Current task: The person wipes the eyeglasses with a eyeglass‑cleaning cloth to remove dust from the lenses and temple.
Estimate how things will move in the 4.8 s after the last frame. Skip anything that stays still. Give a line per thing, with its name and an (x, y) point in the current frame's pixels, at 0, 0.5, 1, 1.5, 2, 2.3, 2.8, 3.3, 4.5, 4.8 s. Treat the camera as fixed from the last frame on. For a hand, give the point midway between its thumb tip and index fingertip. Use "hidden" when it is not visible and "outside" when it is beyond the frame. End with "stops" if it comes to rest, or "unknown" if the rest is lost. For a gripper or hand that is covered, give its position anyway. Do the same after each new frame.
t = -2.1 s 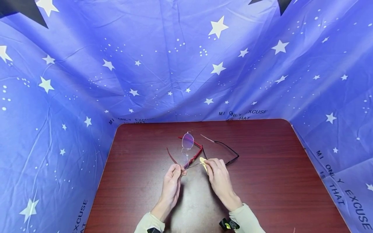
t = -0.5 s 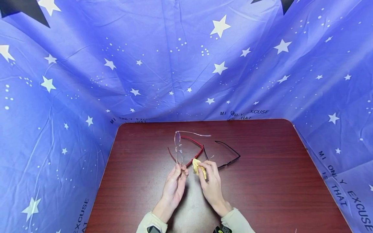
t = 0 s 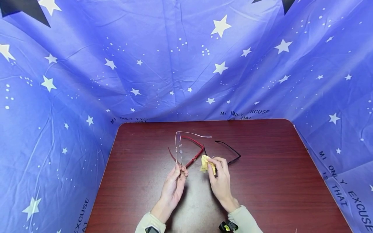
thin metal-framed eyeglasses: (180, 150) (181, 149) (179, 149) (180, 150) (177, 150) (184, 154) (197, 168) (198, 169) (200, 171) (201, 172)
yellow cleaning cloth: (206, 164) (200, 169) (206, 166) (198, 169) (214, 162) (215, 158) (209, 159) stops
left hand: (184, 165) (185, 165) (184, 165) (185, 166) (182, 169) (185, 174) (193, 184) (194, 186) stops
right hand: (213, 164) (206, 168) (213, 165) (205, 170) (222, 161) (224, 158) (218, 155) stops

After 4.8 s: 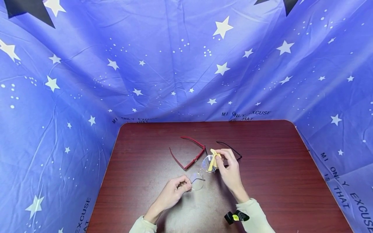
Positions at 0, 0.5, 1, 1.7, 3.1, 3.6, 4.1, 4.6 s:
thin metal-framed eyeglasses: (202, 172) (200, 170) (202, 170) (205, 173) (204, 174) (199, 173) (177, 159) (161, 148)
yellow cleaning cloth: (213, 160) (216, 162) (215, 165) (219, 160) (218, 160) (216, 163) (216, 176) (216, 184)
left hand: (196, 188) (195, 187) (197, 187) (199, 189) (198, 189) (191, 186) (172, 174) (157, 162)
right hand: (220, 155) (224, 156) (221, 161) (225, 159) (224, 158) (222, 162) (221, 174) (221, 181)

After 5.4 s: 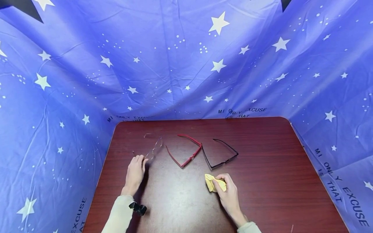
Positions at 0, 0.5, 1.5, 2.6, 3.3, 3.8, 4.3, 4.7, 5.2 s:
red sunglasses: (192, 157) (192, 157) (192, 157) (192, 157) (192, 157) (191, 156) (193, 157) (202, 162) (200, 160)
yellow cleaning cloth: (214, 183) (214, 184) (215, 183) (216, 184) (216, 184) (217, 181) (211, 170) (204, 165) (195, 177)
left hand: (150, 161) (151, 164) (160, 162) (188, 166) (188, 168) (186, 167) (188, 170) (195, 177) (195, 177)
right hand: (219, 181) (219, 181) (220, 181) (221, 181) (221, 181) (223, 177) (216, 167) (208, 162) (198, 175)

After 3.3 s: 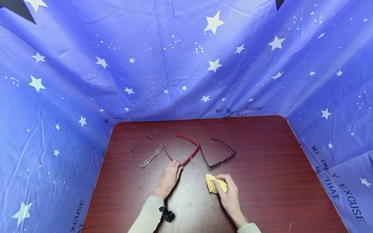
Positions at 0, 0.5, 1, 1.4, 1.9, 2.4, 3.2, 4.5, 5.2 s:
red sunglasses: (190, 157) (188, 156) (191, 157) (200, 162) (197, 160) stops
yellow cleaning cloth: (214, 184) (215, 181) (208, 169) (202, 165) (193, 177) (198, 165) (196, 166) (193, 174) (193, 176)
left hand: (186, 168) (184, 168) (186, 171) (193, 177) stops
right hand: (219, 180) (220, 176) (213, 166) (206, 162) (196, 175) (202, 165) (200, 166) (198, 174) (196, 175)

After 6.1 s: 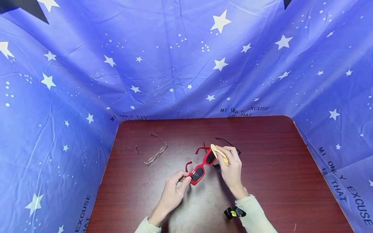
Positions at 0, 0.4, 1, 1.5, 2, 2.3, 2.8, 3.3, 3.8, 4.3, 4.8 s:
yellow cleaning cloth: (219, 154) (215, 159) (218, 155) (214, 159) (214, 159) (214, 159) (214, 160) (213, 162) (215, 160) (201, 166) (202, 172)
right hand: (222, 151) (217, 157) (221, 152) (217, 156) (217, 157) (217, 156) (217, 158) (214, 161) (216, 158) (203, 165) (202, 174)

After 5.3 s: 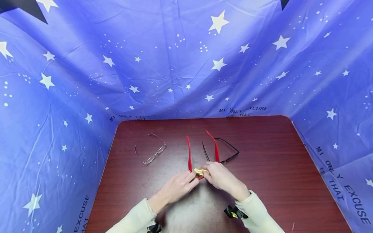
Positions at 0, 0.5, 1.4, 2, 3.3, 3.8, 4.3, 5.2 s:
yellow cleaning cloth: (200, 172) (202, 175) (202, 174) (203, 177) (204, 173) (213, 165) (210, 170) (210, 171)
right hand: (207, 173) (202, 174) (203, 174) (202, 177) (208, 169) (220, 167) (216, 172) (215, 174)

